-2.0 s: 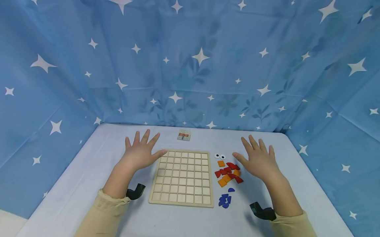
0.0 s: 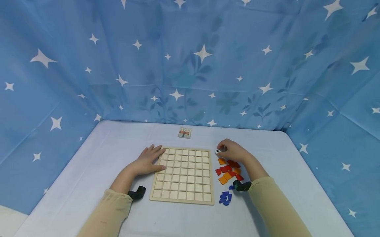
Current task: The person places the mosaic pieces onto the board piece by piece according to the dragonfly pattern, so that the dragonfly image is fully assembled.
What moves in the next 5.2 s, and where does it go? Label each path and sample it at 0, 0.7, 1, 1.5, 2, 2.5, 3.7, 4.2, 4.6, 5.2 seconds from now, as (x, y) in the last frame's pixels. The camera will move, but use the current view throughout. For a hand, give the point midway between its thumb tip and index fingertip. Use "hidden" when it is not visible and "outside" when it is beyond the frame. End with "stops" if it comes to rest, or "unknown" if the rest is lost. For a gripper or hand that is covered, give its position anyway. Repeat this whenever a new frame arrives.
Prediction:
white eye tile: (218, 151) (188, 153) (181, 156) (177, 157) stops
right hand: (220, 153) (191, 153) (183, 156) (180, 158) (180, 158) (181, 157) (229, 157) (228, 156) (228, 156) (225, 152)

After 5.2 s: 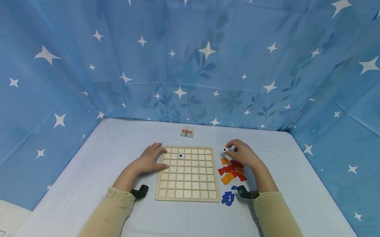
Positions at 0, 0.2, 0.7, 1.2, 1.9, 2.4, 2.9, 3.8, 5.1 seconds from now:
white eye tile: (225, 149) (218, 148) (200, 149) (190, 153) (188, 156) stops
right hand: (228, 151) (221, 149) (203, 149) (192, 154) (190, 156) (190, 156) (190, 156) (220, 149) (236, 161)

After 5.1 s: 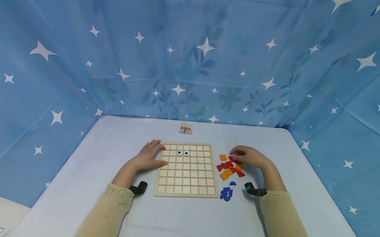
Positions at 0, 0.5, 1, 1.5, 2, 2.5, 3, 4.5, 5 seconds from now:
red quarter-circle tile: (232, 159) (233, 157) (233, 150) (211, 148) (194, 152) (187, 157) stops
right hand: (235, 158) (235, 159) (233, 153) (212, 150) (195, 154) (188, 159) (187, 159) (235, 160) (234, 159)

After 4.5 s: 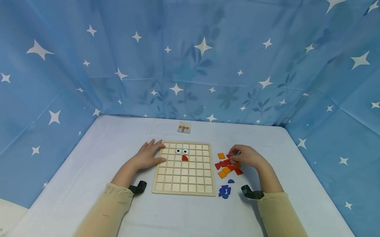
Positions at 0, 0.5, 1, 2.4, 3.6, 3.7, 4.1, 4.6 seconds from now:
red quarter-circle tile: (230, 156) (229, 156) (229, 155) (188, 153) (179, 157) stops
right hand: (232, 158) (232, 158) (232, 157) (191, 153) (180, 158) (180, 158) (181, 159) (183, 156)

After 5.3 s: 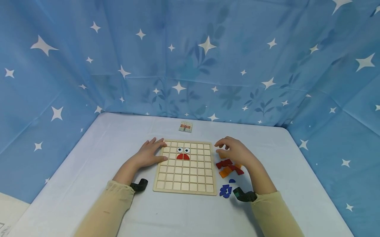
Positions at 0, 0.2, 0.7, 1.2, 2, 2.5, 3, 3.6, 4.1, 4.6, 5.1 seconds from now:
red quarter-circle tile: (227, 162) (227, 162) (228, 162) (227, 161) (222, 157) (202, 156) (183, 160) (180, 161) stops
right hand: (219, 150) (228, 152) (233, 160) (232, 162) (227, 159) (207, 159) (187, 162) (183, 164) (184, 164) (182, 161) (187, 157)

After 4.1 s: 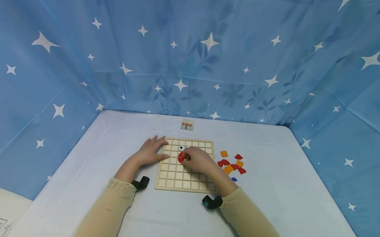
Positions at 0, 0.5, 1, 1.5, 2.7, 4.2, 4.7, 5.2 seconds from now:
red quarter-circle tile: (239, 157) (239, 157) (239, 157) (239, 157) (239, 157) (236, 155) (220, 152) (197, 154)
right hand: (185, 162) (183, 159) (189, 155) (190, 155) (237, 151) (239, 157) (223, 154) (199, 155)

